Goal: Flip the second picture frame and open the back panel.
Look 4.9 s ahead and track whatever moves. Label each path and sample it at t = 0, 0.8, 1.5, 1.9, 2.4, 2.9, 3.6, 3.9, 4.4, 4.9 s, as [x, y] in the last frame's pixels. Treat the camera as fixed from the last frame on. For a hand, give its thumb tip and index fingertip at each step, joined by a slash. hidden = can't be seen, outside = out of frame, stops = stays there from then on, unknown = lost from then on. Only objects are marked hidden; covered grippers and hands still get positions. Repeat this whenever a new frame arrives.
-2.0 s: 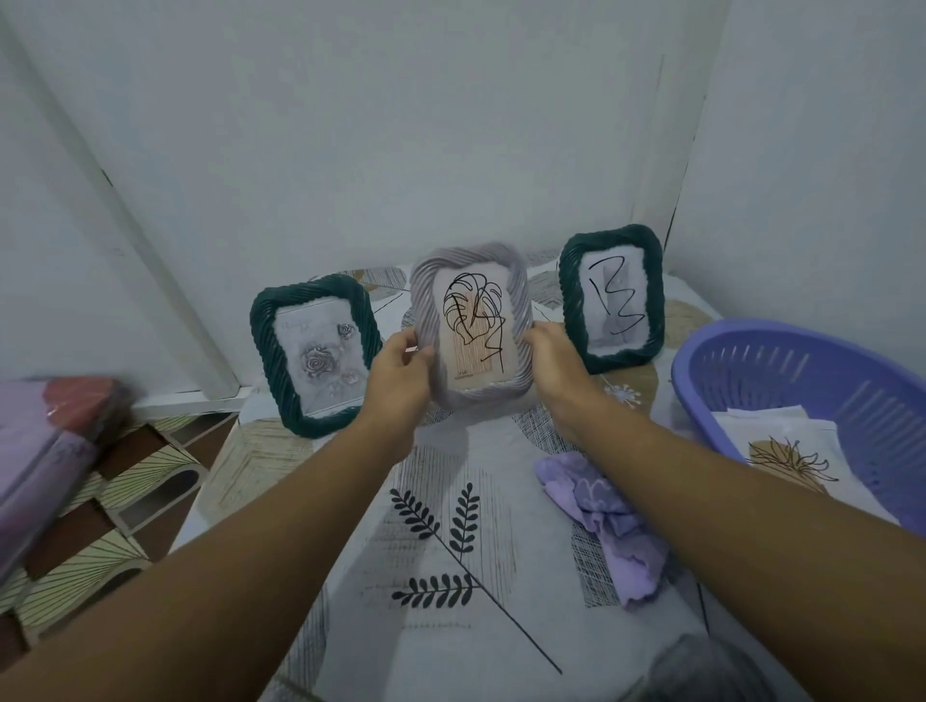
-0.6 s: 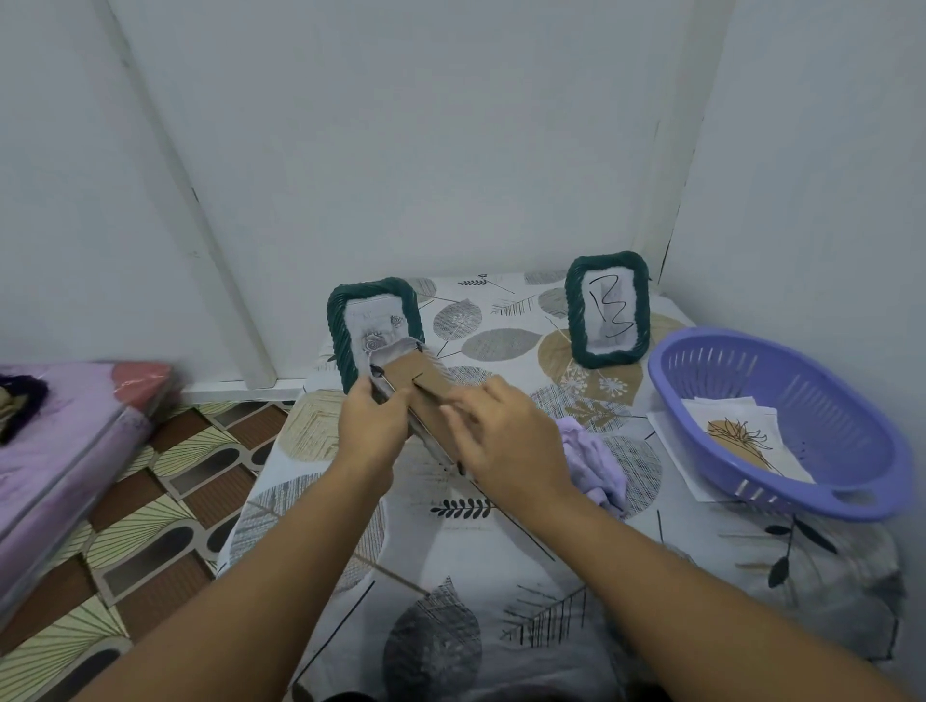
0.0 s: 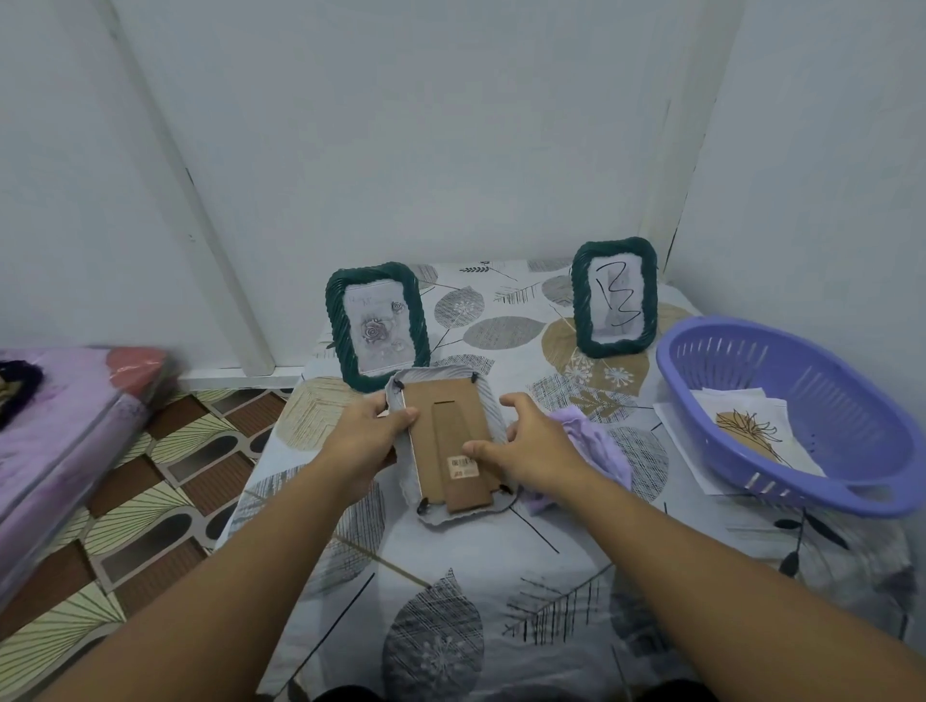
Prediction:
gray picture frame: [450, 446] [460, 464] [460, 467] [458, 466] [458, 466] [458, 466] [457, 462] [456, 451] stops
brown cardboard back panel: [450, 443] [458, 462] [459, 463] [457, 464] [457, 462] [457, 462] [457, 459] [456, 446] stops
left hand: [413, 409]/[422, 406] [406, 405]/[404, 407] [416, 410]/[413, 422] [408, 409]/[411, 415] [408, 408]/[411, 414] [407, 408]/[412, 414] [427, 510]/[424, 501] [419, 494]/[418, 493] [411, 497]/[420, 491] [412, 497]/[427, 503]
right hand: [465, 442]/[500, 398] [494, 401]/[496, 403] [485, 404]/[499, 415] [485, 404]/[498, 416] [494, 405]/[501, 418] [496, 401]/[499, 415] [498, 495]/[498, 471] [497, 479]/[497, 472] [502, 484]/[498, 482] [501, 483]/[496, 482]

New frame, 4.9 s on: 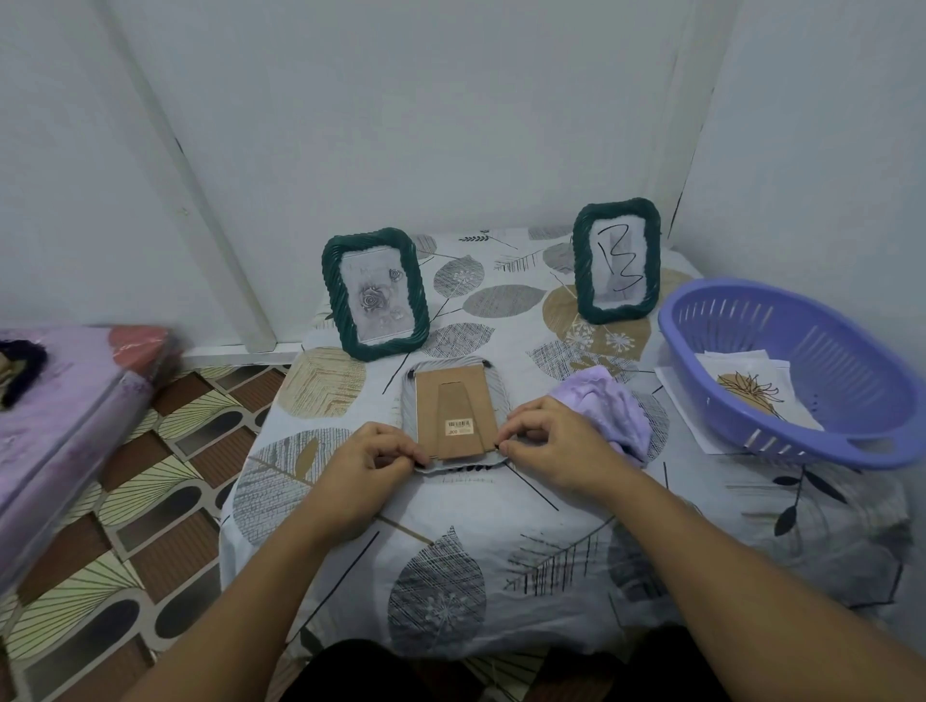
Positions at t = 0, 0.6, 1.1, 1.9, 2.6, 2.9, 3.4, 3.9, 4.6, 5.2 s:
left hand: [413, 460]/[428, 465] [411, 457]/[417, 447] [411, 458]/[420, 451] [427, 406]/[426, 412] [448, 414]/[430, 412] [443, 418]/[427, 417] [436, 415]/[424, 414] [439, 415]/[418, 413] [436, 412]/[424, 408] [432, 397]/[413, 409]
right hand: [501, 446]/[496, 444] [505, 445]/[491, 450] [507, 451]/[491, 462] [488, 399]/[504, 415] [478, 413]/[478, 418] [471, 412]/[478, 412] [467, 411]/[481, 413] [459, 421]/[489, 408] [462, 425]/[488, 410] [470, 425]/[490, 402]

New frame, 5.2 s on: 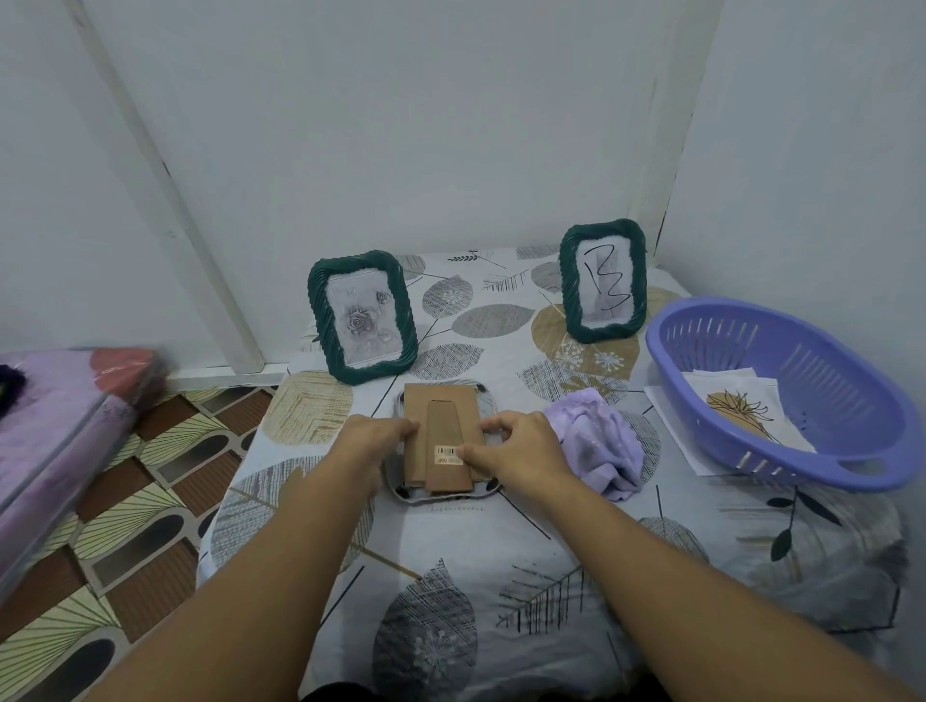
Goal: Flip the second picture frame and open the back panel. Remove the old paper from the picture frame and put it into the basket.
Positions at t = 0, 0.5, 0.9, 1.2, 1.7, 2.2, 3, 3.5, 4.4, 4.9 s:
brown cardboard back panel: [443, 436] [445, 432] [446, 415] [501, 405] [545, 420] [520, 425] [542, 422] stops
paper with leaf print: hidden hidden hidden [443, 437] [443, 437] [443, 437] [444, 436] [444, 436] [444, 433] [434, 408]
left hand: [420, 422]/[401, 434] [430, 417]/[419, 431] [418, 401]/[420, 406] [410, 399]/[411, 406] [395, 432]/[390, 428] [397, 421]/[388, 425] [431, 446]/[403, 442] [435, 439]/[397, 441] [429, 439]/[404, 449] [397, 399]/[398, 413]
right hand: [459, 450]/[479, 426] [456, 446]/[479, 421] [469, 408]/[470, 433] [532, 396]/[523, 413] [579, 408]/[577, 416] [508, 416]/[501, 421] [459, 452]/[488, 443] [458, 452]/[481, 436] [462, 447]/[488, 439] [454, 404]/[467, 411]

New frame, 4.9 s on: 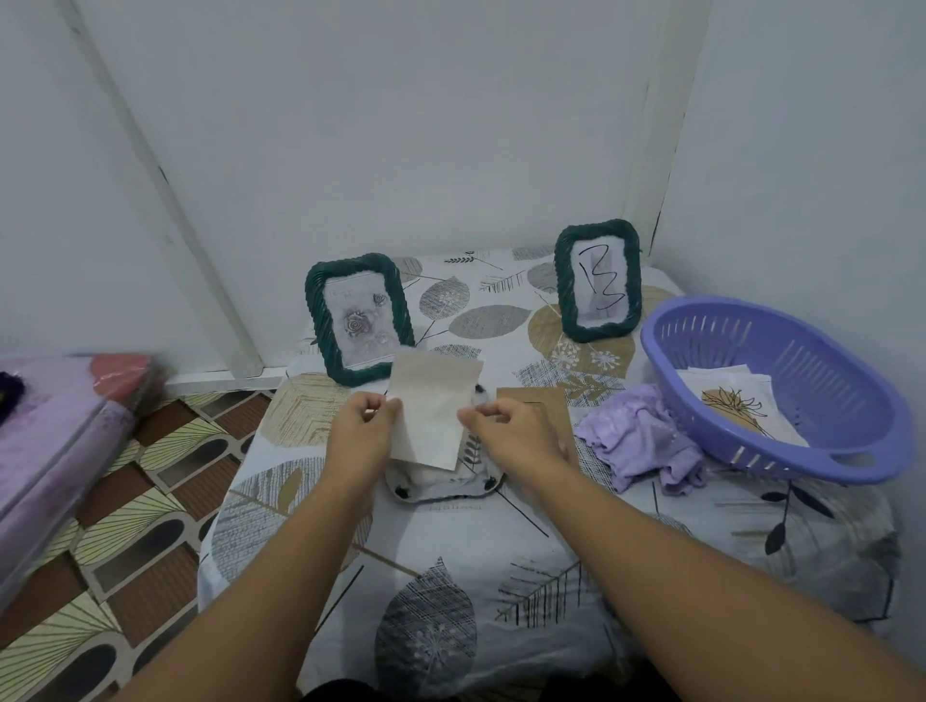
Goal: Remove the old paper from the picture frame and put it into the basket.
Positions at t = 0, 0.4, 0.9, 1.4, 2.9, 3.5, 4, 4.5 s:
paper with leaf print: [431, 408] [462, 399] [568, 384] [636, 395] [686, 437] [697, 446] stops
purple plastic basket: [776, 389] [776, 389] [779, 384] [789, 376] [787, 375] [786, 376] [766, 376] [761, 377]
left hand: [394, 399]/[396, 414] [438, 387]/[442, 396] [541, 380]/[538, 400] [622, 382]/[617, 398] [669, 413]/[660, 421] [668, 340]/[669, 347] [677, 343]/[645, 338] [674, 352]/[645, 352]
right hand: [451, 404]/[465, 411] [493, 389]/[495, 415] [657, 364]/[659, 360] [738, 399]/[733, 392] [744, 418]/[734, 413] [756, 363]/[745, 380] [769, 414]/[781, 404] [775, 422]/[788, 402]

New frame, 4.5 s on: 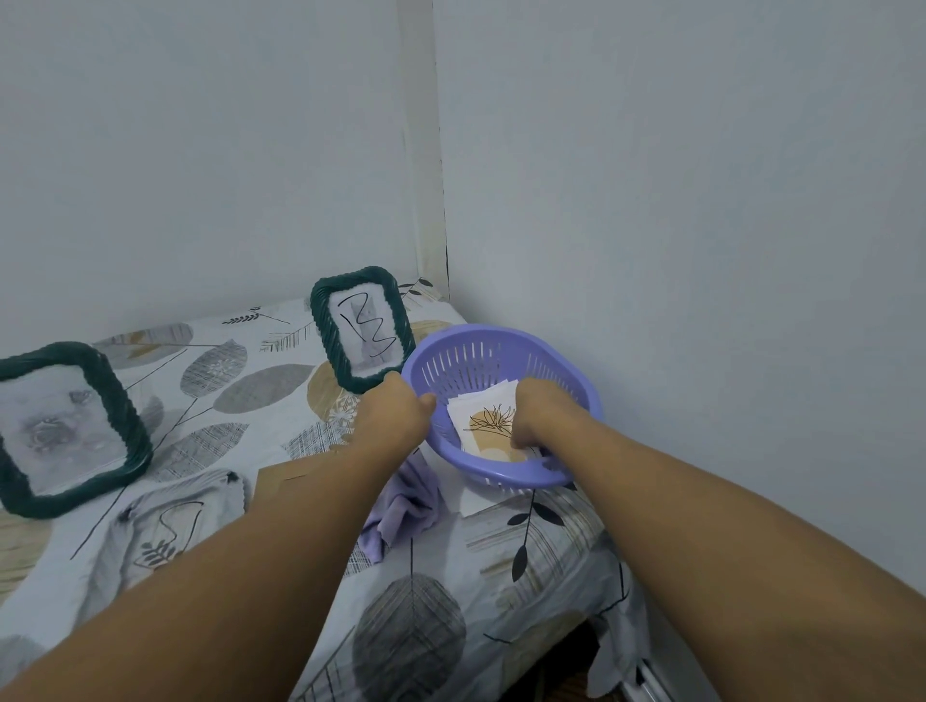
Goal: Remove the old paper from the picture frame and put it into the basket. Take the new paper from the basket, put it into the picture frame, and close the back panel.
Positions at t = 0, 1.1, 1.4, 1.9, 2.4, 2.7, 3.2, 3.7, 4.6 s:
paper with spiky plant print: [492, 426] [480, 409] [436, 360] [239, 442] [105, 536] [112, 558] [134, 562] [144, 566] [149, 563]
left hand: [428, 393]/[406, 398] [432, 391]/[402, 397] [407, 330]/[415, 365] [257, 403]/[263, 405] [113, 490]/[126, 495] [109, 520]/[96, 526] [124, 530]/[115, 526] [135, 543]/[114, 517] [155, 555]/[131, 539]
right hand: [521, 442]/[525, 422] [514, 381]/[513, 383] [465, 350]/[470, 353] [279, 405]/[295, 398] [181, 491]/[181, 487] [187, 511]/[202, 517] [199, 530]/[222, 517] [211, 532]/[222, 512] [171, 560]/[202, 511]

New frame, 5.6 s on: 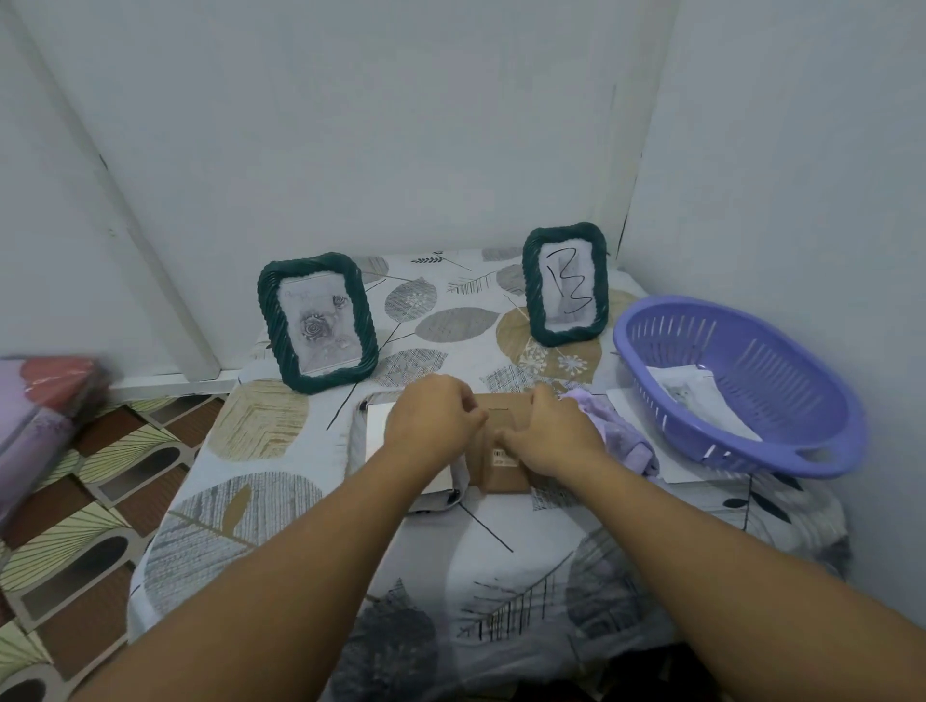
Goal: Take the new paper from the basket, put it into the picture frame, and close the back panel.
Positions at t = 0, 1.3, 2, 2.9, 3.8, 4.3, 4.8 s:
brown cardboard back panel: [502, 441] [504, 383] [404, 438] [402, 450] stops
left hand: [480, 408]/[473, 414] [468, 374]/[472, 396] [376, 429]/[371, 445] [381, 442]/[365, 438] [378, 403]/[354, 407] [380, 410]/[363, 416] [379, 408]/[354, 401]
right hand: [496, 427]/[535, 394] [516, 373]/[522, 369] [429, 430]/[434, 420] [429, 440]/[430, 426] [428, 439]/[450, 404] [423, 425]/[444, 395] [426, 426]/[447, 394]

